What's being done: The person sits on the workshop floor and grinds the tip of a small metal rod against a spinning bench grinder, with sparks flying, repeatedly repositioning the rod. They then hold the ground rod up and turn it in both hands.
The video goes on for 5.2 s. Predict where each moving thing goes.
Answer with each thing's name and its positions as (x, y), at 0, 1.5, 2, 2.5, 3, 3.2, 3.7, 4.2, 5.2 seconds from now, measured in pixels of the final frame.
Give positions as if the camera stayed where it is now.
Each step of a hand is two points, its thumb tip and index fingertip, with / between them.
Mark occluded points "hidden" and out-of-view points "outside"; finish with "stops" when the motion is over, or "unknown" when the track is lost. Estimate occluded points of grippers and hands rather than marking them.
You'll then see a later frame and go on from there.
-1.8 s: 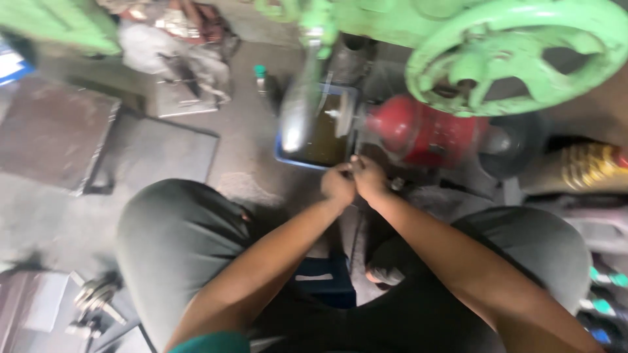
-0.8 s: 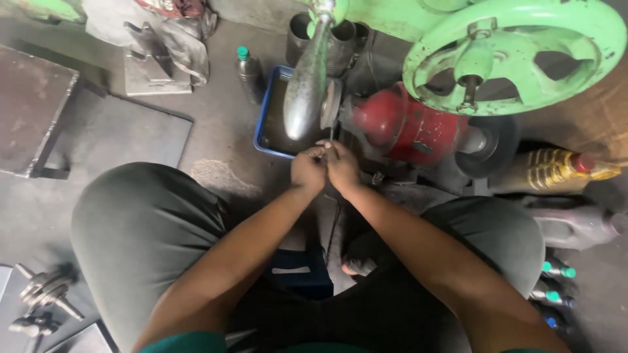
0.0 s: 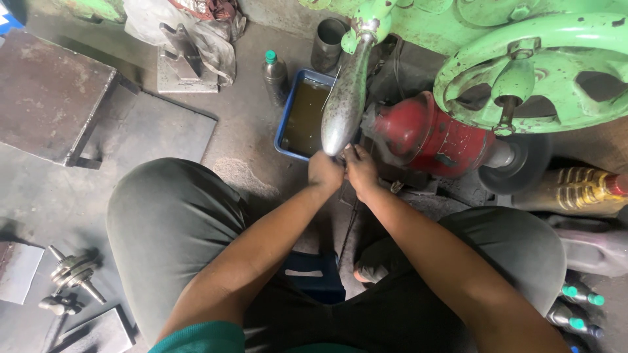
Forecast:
thin metal rod: (348, 146) (360, 137) (361, 136) (346, 142) (344, 143) stops
left hand: (337, 158)/(337, 160) (354, 152)/(350, 157) (342, 153)/(344, 153) (343, 155)/(343, 153) (339, 155)/(341, 152) stops
right hand: (347, 146)/(341, 152) (356, 145)/(350, 148) (355, 152)/(353, 147) (345, 150)/(337, 151) (340, 150)/(333, 150) (340, 150)/(334, 150) (339, 150)/(335, 147) stops

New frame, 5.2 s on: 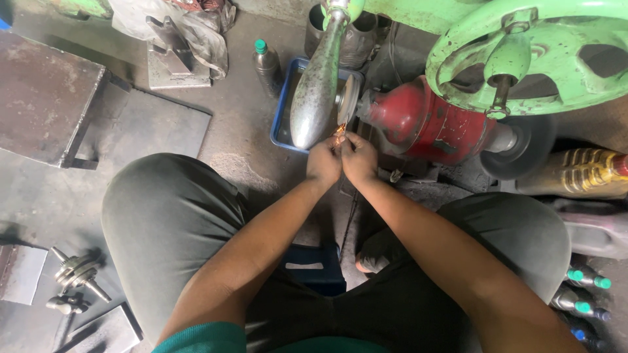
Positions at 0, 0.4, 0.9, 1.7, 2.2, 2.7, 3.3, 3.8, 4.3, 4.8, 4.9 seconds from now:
thin metal rod: (344, 126) (344, 126) (344, 126) (344, 126) (359, 126) (371, 123) (370, 122) (368, 121) (367, 121) (362, 124) (359, 125)
left hand: (341, 141)/(343, 138) (342, 142)/(343, 142) (342, 141)/(340, 141) (342, 143)/(341, 146) (355, 145)/(354, 145) (369, 143)/(366, 143) (368, 142)/(367, 143) (366, 140)/(366, 141) (366, 140)/(366, 142) (361, 143)/(361, 146) (357, 143)/(356, 148)
right hand: (343, 137)/(342, 133) (343, 137)/(338, 133) (343, 137)/(338, 134) (343, 137)/(336, 135) (356, 137)/(346, 140) (370, 135)/(360, 138) (368, 133)/(359, 140) (367, 134)/(358, 138) (366, 134)/(358, 138) (360, 137)/(354, 140) (356, 137)/(350, 141)

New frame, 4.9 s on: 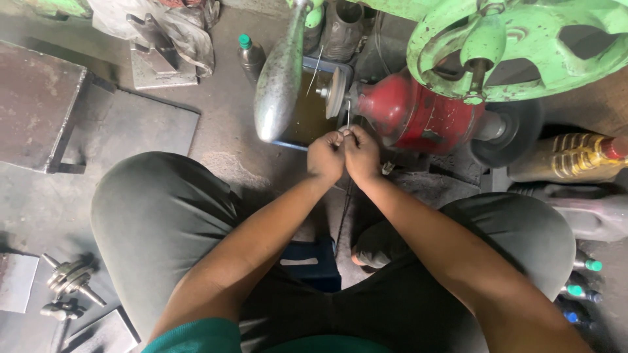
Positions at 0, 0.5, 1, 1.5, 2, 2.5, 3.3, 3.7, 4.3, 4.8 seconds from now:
thin metal rod: (348, 119) (340, 120) (338, 120) stops
left hand: (347, 138)/(346, 142) (338, 140)/(337, 141) (337, 140)/(338, 142) (337, 138)/(339, 137) (333, 135)/(335, 132) (335, 134)/(331, 136) (334, 134)/(331, 139) (333, 137)/(328, 137) (335, 137)/(330, 143) (330, 137)/(329, 138)
right hand: (346, 131)/(340, 135) (339, 131)/(333, 131) (337, 130)/(332, 129) (336, 130)/(332, 129) (334, 130)/(328, 129) (334, 129)/(326, 131) stops

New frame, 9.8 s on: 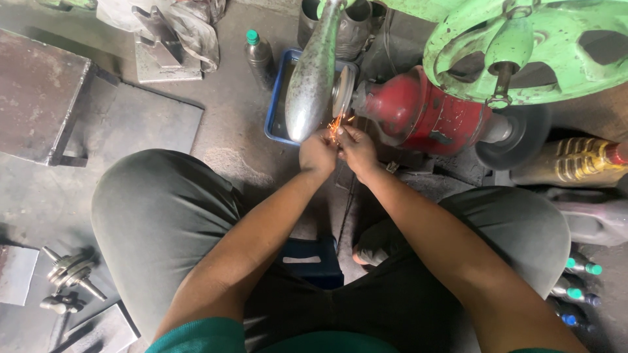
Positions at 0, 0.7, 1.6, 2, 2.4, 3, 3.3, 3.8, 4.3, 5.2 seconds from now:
thin metal rod: (341, 118) (360, 117) (365, 112) (365, 112) (366, 112) (367, 113) (369, 113) (349, 113) stops
left hand: (337, 137)/(336, 138) (353, 138)/(358, 134) (361, 134)/(362, 135) (362, 134)/(362, 134) (361, 134)/(363, 130) (361, 135)/(363, 131) (361, 135)/(362, 134) (347, 134)/(348, 135) (345, 134)/(346, 135) (343, 134)/(343, 133)
right hand: (339, 129)/(329, 134) (358, 127)/(348, 130) (364, 120)/(353, 129) (363, 120)/(354, 129) (364, 121)/(354, 127) (364, 122)/(354, 129) (364, 123)/(354, 130) (349, 124)/(341, 127) (345, 126)/(337, 129) (342, 127)/(336, 132)

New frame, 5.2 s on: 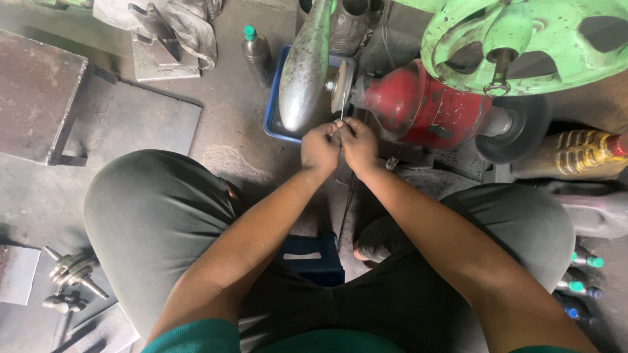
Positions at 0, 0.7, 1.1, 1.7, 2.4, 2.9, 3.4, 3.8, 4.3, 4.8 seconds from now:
thin metal rod: (342, 112) (360, 111) (359, 108) (364, 109) (345, 110) stops
left hand: (339, 130)/(339, 128) (356, 128)/(355, 130) (355, 128)/(354, 126) (356, 127)/(356, 129) (341, 130)/(342, 134) (341, 130)/(341, 132) (340, 130)/(339, 132) (341, 131)/(339, 133) (336, 135)/(338, 133) (334, 129)/(338, 133)
right hand: (339, 122)/(333, 128) (357, 119)/(347, 125) (356, 117)/(346, 124) (358, 117)/(347, 124) (344, 120)/(338, 121) (341, 121)/(334, 125) stops

